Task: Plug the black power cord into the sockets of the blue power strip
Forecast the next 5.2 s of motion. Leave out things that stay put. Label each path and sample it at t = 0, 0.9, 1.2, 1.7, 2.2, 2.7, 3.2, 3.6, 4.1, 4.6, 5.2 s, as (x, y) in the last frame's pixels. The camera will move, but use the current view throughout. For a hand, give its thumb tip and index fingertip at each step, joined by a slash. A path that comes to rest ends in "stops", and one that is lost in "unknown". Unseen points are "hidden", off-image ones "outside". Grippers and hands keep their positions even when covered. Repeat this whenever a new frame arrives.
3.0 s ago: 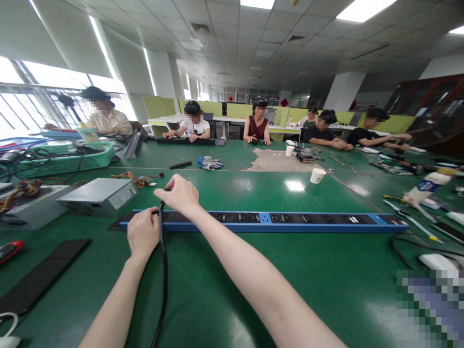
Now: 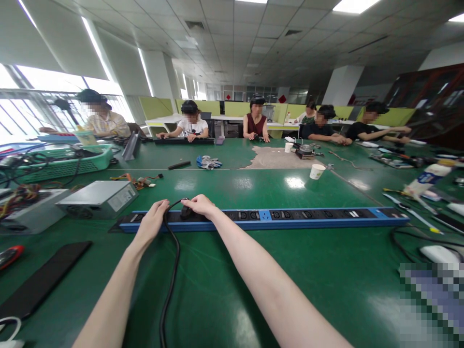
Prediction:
black power cord: (178, 255) (183, 255) (185, 254) (185, 255) (195, 246) (197, 249) (208, 250) (231, 259) (224, 270) (222, 276) (262, 281)
left hand: (171, 204)/(171, 201) (166, 206)/(171, 205) (167, 206)/(171, 205) (171, 207)/(173, 205) (171, 207)/(176, 206) (192, 195)/(201, 197) (231, 202)/(232, 204) (249, 248)/(247, 257) (209, 214)/(211, 208) stops
right hand: (180, 202)/(189, 210) (195, 197)/(202, 209) (195, 199)/(201, 208) (194, 200)/(200, 209) (200, 190)/(203, 200) (224, 199)/(224, 210) (242, 196)/(240, 201) (238, 204)/(243, 204) (230, 209)/(236, 208) (230, 213)/(232, 210) (274, 209)/(276, 209)

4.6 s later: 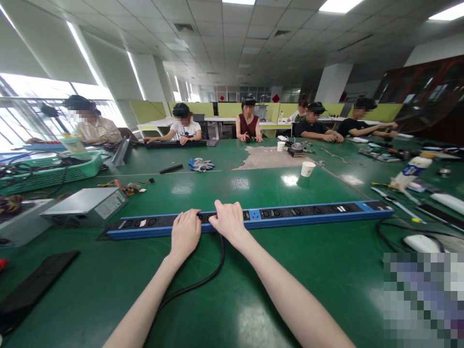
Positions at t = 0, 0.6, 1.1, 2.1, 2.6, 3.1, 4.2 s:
black power cord: (209, 278) (248, 281) (241, 282) (282, 277) (279, 279) (307, 264) (269, 247)
right hand: (217, 215)/(219, 211) (260, 209)/(263, 208) (254, 213)/(254, 211) (293, 209)/(294, 208) (291, 210)/(292, 208) (315, 186)/(318, 185) (310, 198)/(317, 199)

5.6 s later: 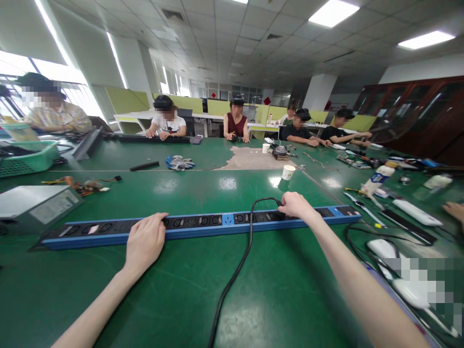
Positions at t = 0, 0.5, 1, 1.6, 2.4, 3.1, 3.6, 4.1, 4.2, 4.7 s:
black power cord: (245, 256) (245, 254) (246, 254) (274, 261) (303, 274) (300, 276) (299, 270) (326, 266) (332, 265) (327, 266)
right hand: (282, 207)/(285, 207) (283, 207)/(285, 208) (281, 205)/(285, 208) (313, 203)/(310, 201) (311, 214)/(305, 210) (306, 212)/(302, 210) (307, 204)/(307, 203) unknown

